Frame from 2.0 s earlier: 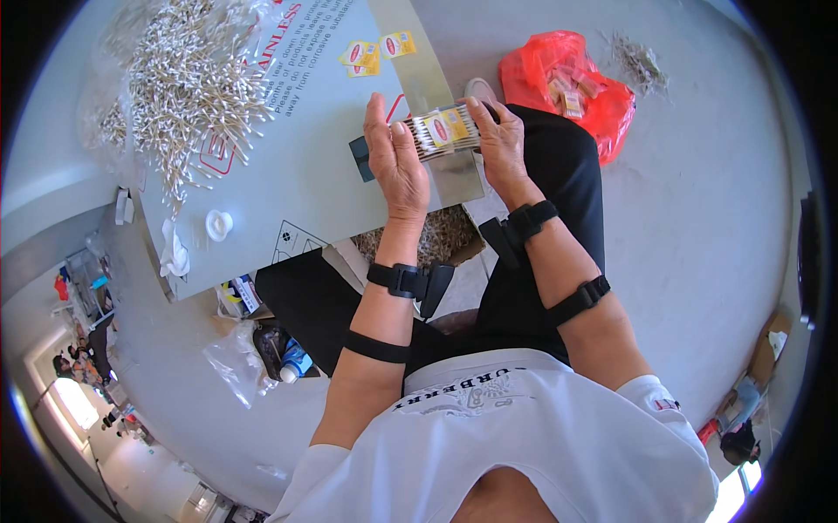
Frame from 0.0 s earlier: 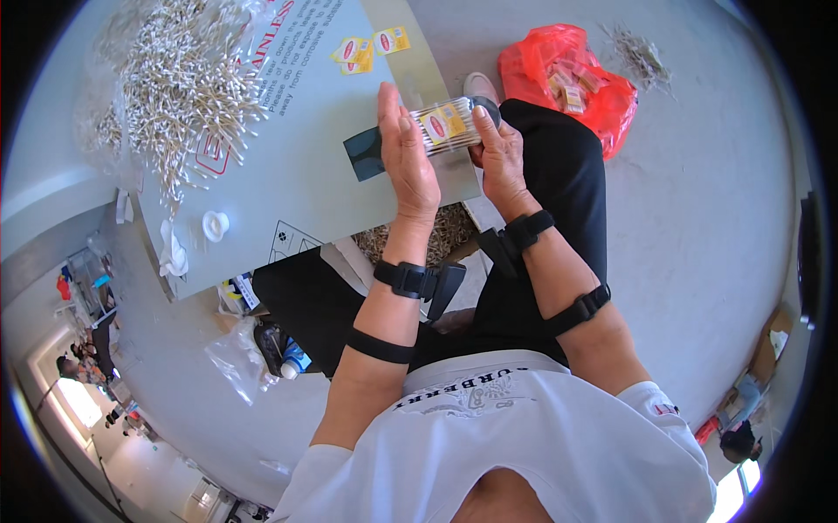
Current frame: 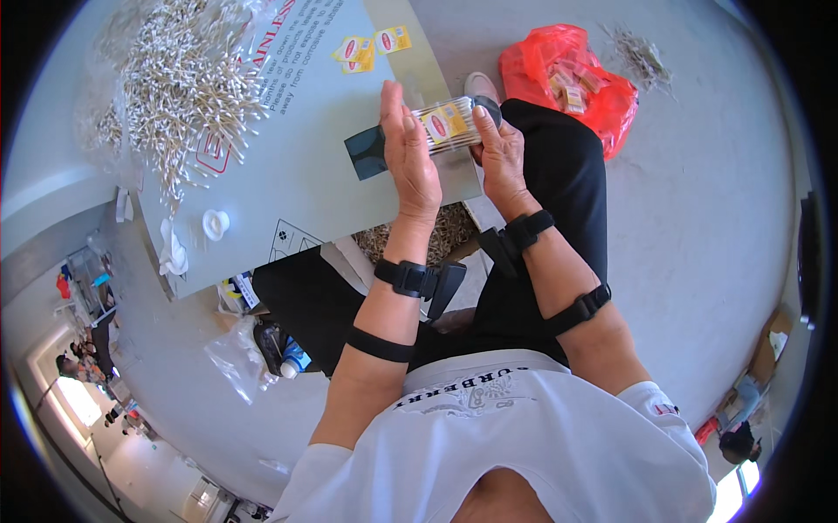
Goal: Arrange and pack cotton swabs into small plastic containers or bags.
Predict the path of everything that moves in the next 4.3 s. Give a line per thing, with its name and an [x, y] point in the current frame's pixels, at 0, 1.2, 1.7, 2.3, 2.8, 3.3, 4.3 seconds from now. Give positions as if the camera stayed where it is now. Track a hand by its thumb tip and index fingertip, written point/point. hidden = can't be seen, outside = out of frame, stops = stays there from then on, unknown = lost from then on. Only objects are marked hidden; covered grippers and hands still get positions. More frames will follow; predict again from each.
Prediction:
clear swab bag with yellow label: [445, 124] [426, 130] stops
dark flat loading card: [368, 153] [348, 164] stops
row of cotton swabs: hidden hidden [297, 124] [316, 145] [325, 146] [325, 147] [342, 159]
left hand: [406, 117]/[392, 83] [273, 177]/[258, 152] [262, 137]/[254, 109] [309, 161]/[289, 131] [327, 168]/[313, 137] [332, 163]/[304, 131] [363, 178]/[325, 146]
right hand: [479, 106]/[465, 121] [273, 136]/[280, 112] [316, 126]/[325, 120] [341, 142]/[342, 133] [312, 118]/[324, 110] [328, 109]/[332, 106] [305, 87]/[317, 82]

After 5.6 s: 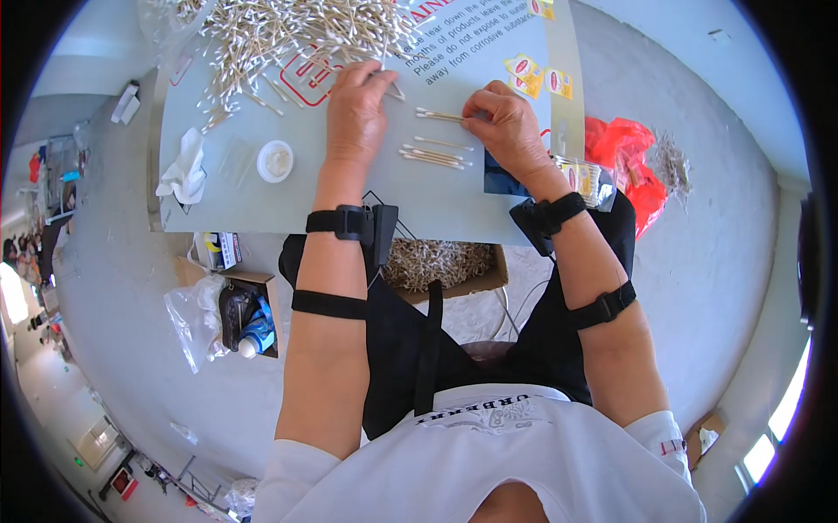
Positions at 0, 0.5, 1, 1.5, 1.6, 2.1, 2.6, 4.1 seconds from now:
row of cotton swabs: [435, 156] [435, 156] [435, 156] [435, 156] [435, 156] [441, 156] [443, 157] [454, 163]
single cotton swab: [394, 86] [391, 85] [374, 120] [471, 219] hidden hidden hidden hidden
left hand: [376, 91]/[396, 71] [381, 101]/[384, 94] [378, 94]/[372, 80] [458, 221]/[460, 211] [455, 227]/[455, 211] [434, 185]/[420, 126] unknown

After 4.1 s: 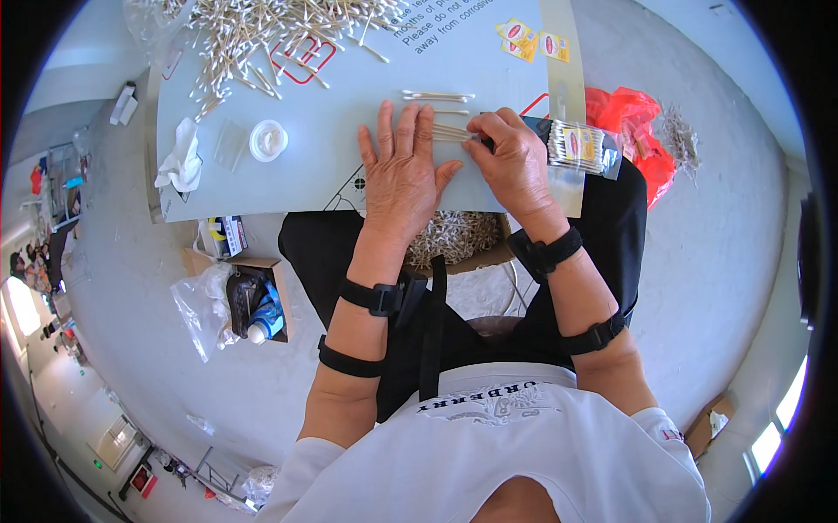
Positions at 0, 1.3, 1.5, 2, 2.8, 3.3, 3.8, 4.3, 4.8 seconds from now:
right hand: [472, 143]/[475, 131] [445, 72]/[451, 69] [386, 52]/[399, 46] [394, 28]/[378, 27] [453, 86]/[452, 81] [441, 53]/[443, 52] outside [450, 30]/[456, 41] [452, 22]/[453, 39]

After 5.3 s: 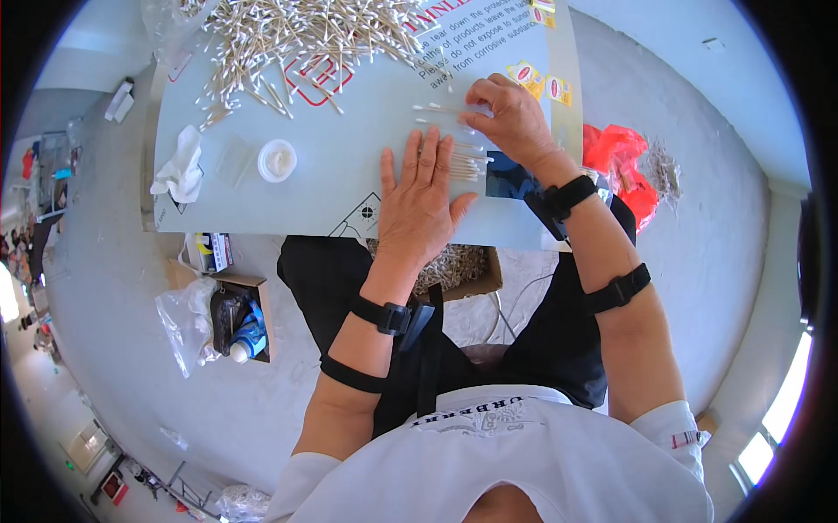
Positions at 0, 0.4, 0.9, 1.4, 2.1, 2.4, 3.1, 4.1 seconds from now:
row of cotton swabs: [461, 162] [460, 162] [461, 160] [462, 157] [510, 167] [513, 171] [516, 171] [503, 167]
left hand: [470, 194]/[446, 137] [470, 196]/[445, 139] [471, 196]/[445, 139] [465, 180]/[446, 124] [493, 145]/[484, 118] [496, 163]/[494, 128] [501, 154]/[477, 111] [493, 159]/[460, 108]
right hand: [470, 108]/[476, 102] [462, 118]/[464, 109] [453, 106]/[455, 104] [484, 124]/[473, 109] [533, 137]/[524, 116] [525, 150]/[523, 137] [546, 121]/[540, 108] [540, 141]/[536, 131]

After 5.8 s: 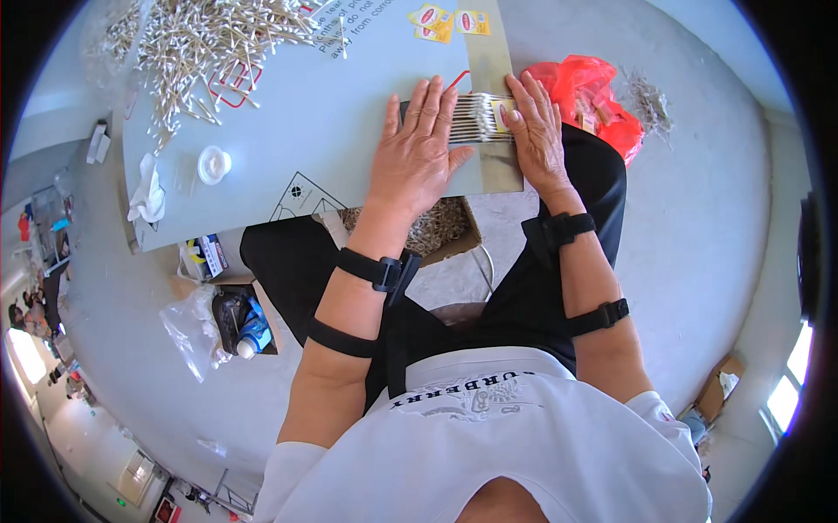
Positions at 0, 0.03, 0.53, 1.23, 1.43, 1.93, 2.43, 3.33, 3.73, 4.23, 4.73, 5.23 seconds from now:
clear swab bag with yellow label: [500, 116] [501, 116] [503, 117] [503, 115] [515, 115] [503, 114] [505, 117] [517, 117] [518, 118] [509, 117] stops
single cotton swab: hidden hidden hidden [483, 167] [481, 164] [477, 156] [442, 141] hidden hidden hidden hidden hidden
left hand: [467, 147]/[450, 89] [470, 148]/[454, 89] [463, 113]/[430, 69] unknown
right hand: [506, 110]/[512, 78] [506, 110]/[512, 78] [553, 97]/[528, 99] [525, 97]/[510, 105] [525, 98]/[511, 105] [526, 97]/[511, 102] [530, 97]/[514, 106] [533, 99]/[513, 116] [558, 97]/[538, 105] [521, 98]/[517, 113] [531, 95]/[512, 117] [522, 97]/[510, 119]

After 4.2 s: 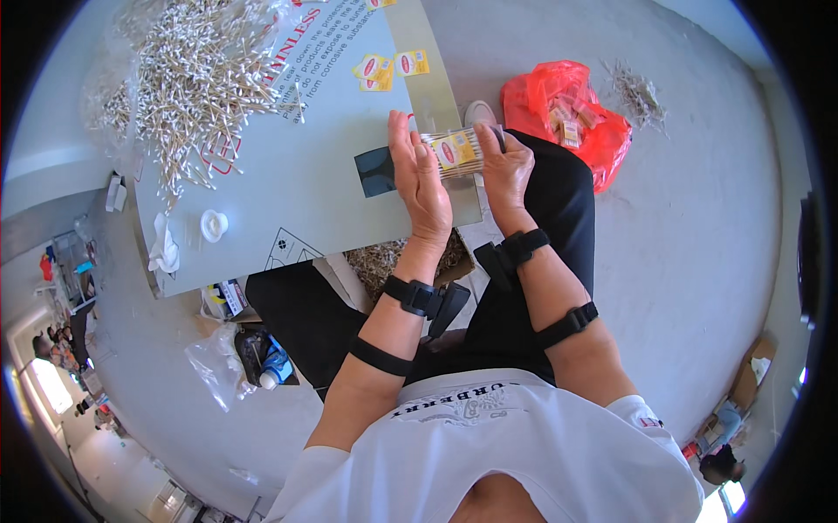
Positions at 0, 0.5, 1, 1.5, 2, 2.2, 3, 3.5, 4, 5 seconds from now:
clear swab bag with yellow label: [456, 152] [455, 151] [458, 151] [464, 150] [486, 146] [486, 146] [486, 146] [486, 146] [486, 146] hidden
small bunch of cotton swabs: hidden hidden hidden hidden hidden hidden [330, 150] [324, 152] [325, 170] [329, 168]
left hand: [419, 144]/[400, 112] [419, 145]/[404, 111] [428, 138]/[409, 108] [469, 174]/[435, 125] [309, 170]/[304, 158] [310, 169]/[312, 158] [315, 167]/[308, 161] [307, 166]/[302, 165] [312, 177]/[307, 171] [316, 175]/[310, 171]
right hand: [478, 125]/[479, 140] [484, 122]/[473, 146] [478, 124]/[474, 147] [497, 123]/[483, 148] [321, 114]/[346, 100] [293, 105]/[313, 88] [310, 99]/[318, 93] [383, 224]/[383, 215] [321, 147]/[325, 138] [277, 110]/[288, 96]

